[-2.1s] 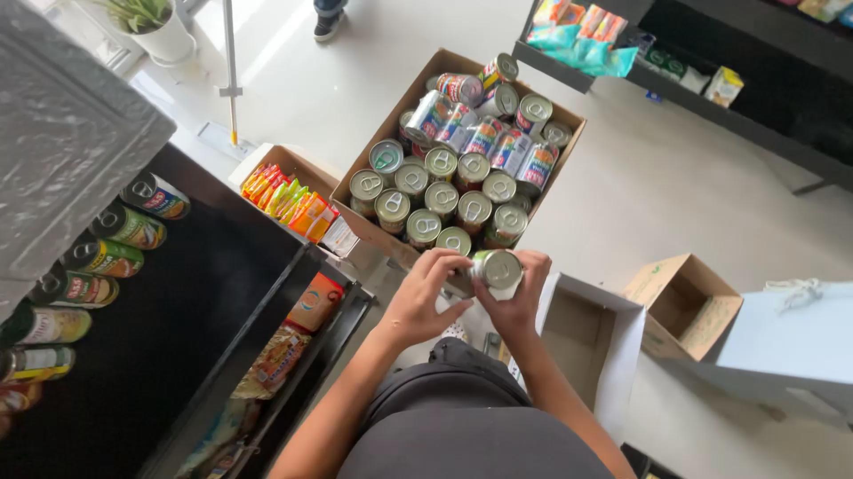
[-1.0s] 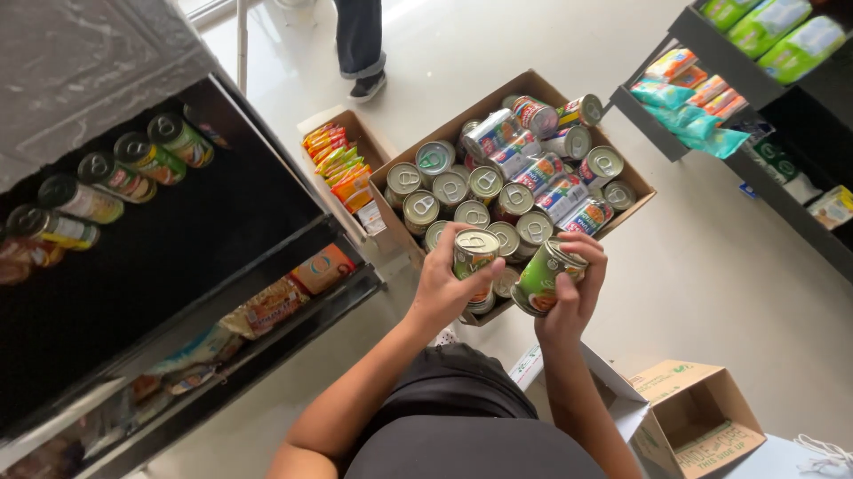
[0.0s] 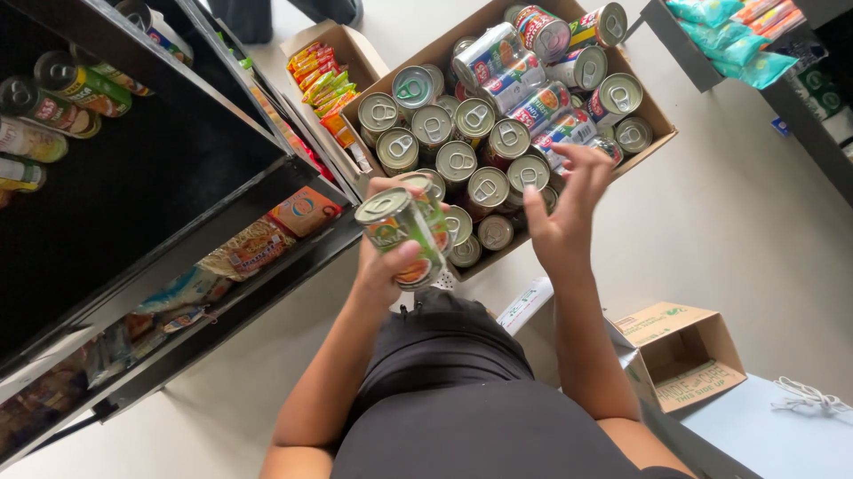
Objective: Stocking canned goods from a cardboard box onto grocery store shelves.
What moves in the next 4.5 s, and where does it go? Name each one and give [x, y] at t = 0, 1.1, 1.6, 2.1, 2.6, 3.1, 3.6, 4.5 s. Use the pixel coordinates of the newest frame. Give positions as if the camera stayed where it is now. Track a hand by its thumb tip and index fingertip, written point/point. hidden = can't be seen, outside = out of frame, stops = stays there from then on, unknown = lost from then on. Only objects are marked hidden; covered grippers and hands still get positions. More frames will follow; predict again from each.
green-labeled pull-tab can: [424, 213] [393, 229] [361, 263] [271, 326] [212, 391] [257, 365] [359, 291] [431, 144]
green-labeled pull-tab can: [399, 238] [362, 242] [342, 280] [248, 354] [191, 414] [234, 384] [333, 321] [395, 164]
green-labeled pull-tab can: [528, 177] [521, 214] [454, 282] [366, 296] [263, 384] [321, 369] [446, 320] [595, 154]
left hand: [411, 245]/[411, 192] [360, 237]/[377, 201] [346, 278]/[350, 244] [240, 355]/[249, 312] [186, 410]/[199, 372] [236, 379]/[247, 342] [337, 333]/[354, 279] [382, 180]/[412, 139]
right hand: [530, 191]/[556, 147] [550, 194]/[554, 179] [459, 252]/[458, 245] [353, 252]/[351, 251] [243, 340]/[237, 345] [319, 322]/[316, 321] [450, 278]/[441, 270] [647, 109]/[630, 113]

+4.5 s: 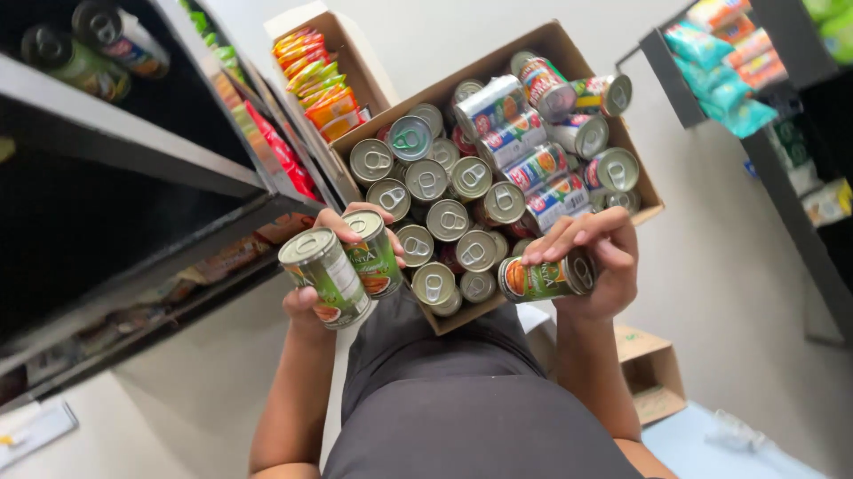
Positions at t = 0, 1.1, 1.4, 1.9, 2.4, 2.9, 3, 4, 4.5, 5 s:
green-labeled pull-tab can: [372, 250] [423, 202] [420, 198] [457, 214] [568, 266] [574, 409] [573, 432] hidden hidden hidden
green-labeled pull-tab can: [325, 277] [428, 243] [417, 238] [465, 258] [596, 303] [606, 431] [604, 452] outside outside outside
green-labeled pull-tab can: [546, 277] hidden hidden [608, 147] [678, 185] [667, 311] [668, 333] hidden hidden [542, 390]
green-labeled pull-tab can: [425, 181] [425, 181] [475, 159] [534, 161] [578, 206] [575, 321] [575, 338] [492, 375] [471, 385] [487, 400]
left hand: [307, 294]/[352, 238] [450, 250]/[416, 198] [434, 247]/[409, 194] [496, 265]/[449, 212] [630, 299]/[554, 263] [634, 426]/[565, 397] [632, 448]/[564, 421] [559, 471]/[525, 474] outside outside
right hand: [604, 242]/[587, 240] [465, 183]/[456, 128] [479, 178]/[473, 114] [568, 167]/[549, 115] [638, 196]/[594, 174] [633, 340]/[584, 323] [636, 361]/[584, 345] [522, 404]/[474, 401] [488, 414]/[432, 412] [508, 433]/[449, 430]

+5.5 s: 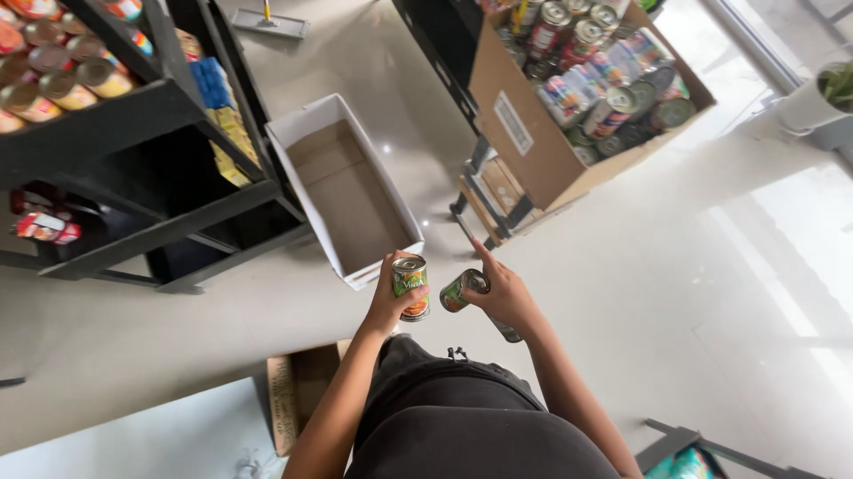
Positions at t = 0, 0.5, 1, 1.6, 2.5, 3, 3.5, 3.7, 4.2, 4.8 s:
green-labeled pull-tab can: [411, 286] [472, 288] [511, 295] [511, 248] [562, 180] [572, 204] [536, 227] [511, 219] [431, 206] [348, 187]
green-labeled pull-tab can: [507, 327] [559, 332] hidden hidden [675, 211] [712, 170] [667, 157] [632, 154] [543, 141] [436, 115]
green-labeled pull-tab can: [462, 290] [512, 294] [548, 281] [563, 241] [641, 167] [664, 152] [617, 147] [582, 140] [497, 130] [389, 110]
left hand: [426, 289]/[415, 265] [488, 290]/[474, 266] [532, 306]/[519, 270] [528, 263]/[528, 224] [581, 185]/[566, 157] [588, 202]/[563, 179] [550, 216]/[523, 203] [524, 212]/[495, 196] [445, 199]/[419, 184] [359, 178]/[332, 167]
right hand: [463, 295]/[474, 235] [510, 298]/[512, 244] [544, 292]/[551, 260] [565, 252]/[575, 219] [646, 180]/[657, 145] [685, 155]/[669, 125] [638, 146]/[617, 121] [597, 141]/[584, 113] [507, 131]/[496, 104] [399, 109]/[384, 87]

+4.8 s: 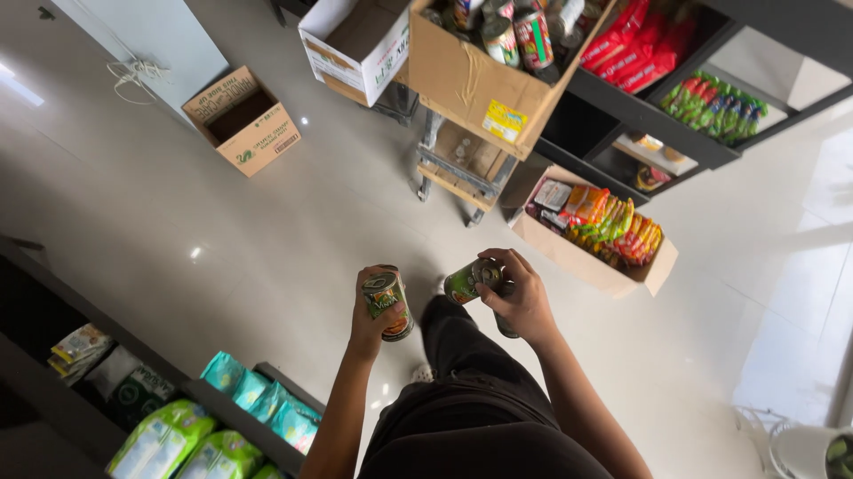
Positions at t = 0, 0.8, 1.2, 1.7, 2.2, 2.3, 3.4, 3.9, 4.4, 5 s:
green-labeled pull-tab can: [386, 303] [336, 243] [307, 204] [267, 158] [288, 126] [288, 116] [296, 63] [300, 71] stops
green-labeled pull-tab can: [507, 321] hidden hidden [354, 207] hidden hidden hidden hidden hidden hidden
green-labeled pull-tab can: [472, 281] [394, 203] [371, 188] [338, 155] [357, 126] [361, 115] [357, 101] [356, 111] [354, 113] [348, 113]
left hand: [401, 306]/[389, 273] [350, 238]/[330, 213] [323, 205]/[309, 176] [281, 162]/[278, 133] [299, 127]/[299, 107] [300, 116]/[301, 98] [306, 66]/[311, 60] [309, 74]/[317, 69] stops
right hand: [480, 289]/[483, 258] [396, 212]/[398, 178] [370, 200]/[380, 169] [335, 162]/[349, 138] [366, 116]/[380, 113] [369, 102]/[384, 109] [358, 90]/[410, 90] [358, 100]/[408, 105] [354, 101]/[405, 109] [351, 100]/[400, 104]

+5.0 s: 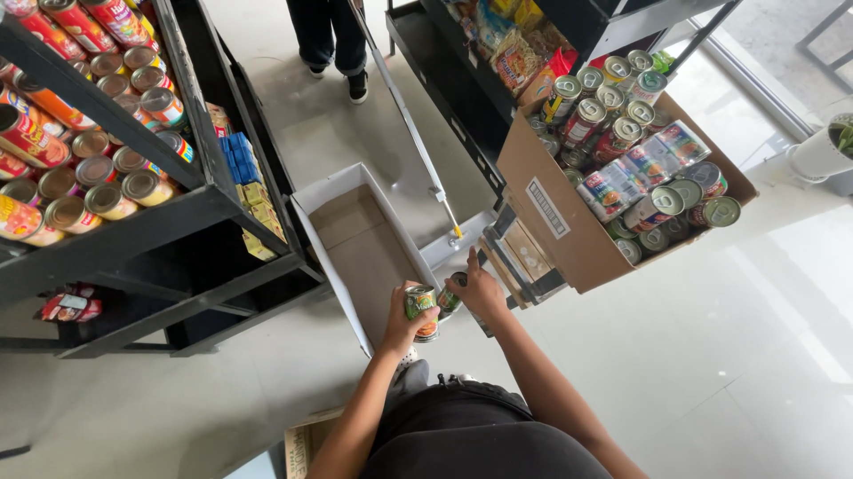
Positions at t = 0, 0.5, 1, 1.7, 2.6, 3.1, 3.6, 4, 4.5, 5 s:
green-labeled pull-tab can: [421, 311] [417, 310] [420, 310] [414, 309] [414, 312] [414, 314] [402, 305] [424, 275] [444, 194] [435, 133]
green-labeled pull-tab can: [450, 294] [461, 286] [454, 286] [460, 297] [463, 301] [463, 299] [474, 277] [484, 238] [501, 190] [489, 127]
left hand: [436, 309]/[425, 295] [433, 312]/[420, 287] [435, 311]/[422, 287] [429, 308]/[416, 288] [428, 309]/[416, 294] [429, 311]/[415, 295] [417, 303]/[401, 286] [444, 273]/[421, 249] [463, 200]/[452, 171] [451, 140]/[447, 116]
right hand: [445, 283]/[477, 247] [454, 281]/[477, 232] [445, 284]/[471, 234] [452, 294]/[476, 245] [455, 297]/[480, 251] [455, 295]/[464, 262] [471, 276]/[477, 257] [486, 240]/[490, 214] [506, 191]/[515, 169] [488, 127]/[501, 110]

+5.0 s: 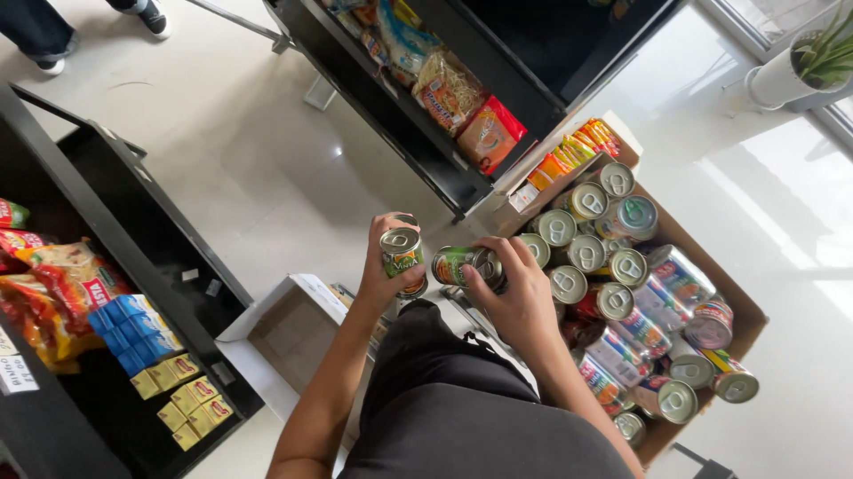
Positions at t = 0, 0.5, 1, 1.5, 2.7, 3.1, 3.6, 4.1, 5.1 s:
green-labeled pull-tab can: [404, 259] [408, 172] [400, 76] outside outside outside outside outside outside
green-labeled pull-tab can: hidden hidden hidden [457, 40] outside outside outside outside hidden
green-labeled pull-tab can: [468, 267] [453, 152] [444, 93] outside outside outside outside outside outside
left hand: [424, 268]/[414, 232] [431, 180]/[418, 148] [413, 78]/[415, 60] outside outside outside outside outside outside
right hand: [467, 271]/[479, 242] [446, 154]/[464, 134] [434, 88]/[457, 79] outside outside outside outside outside outside

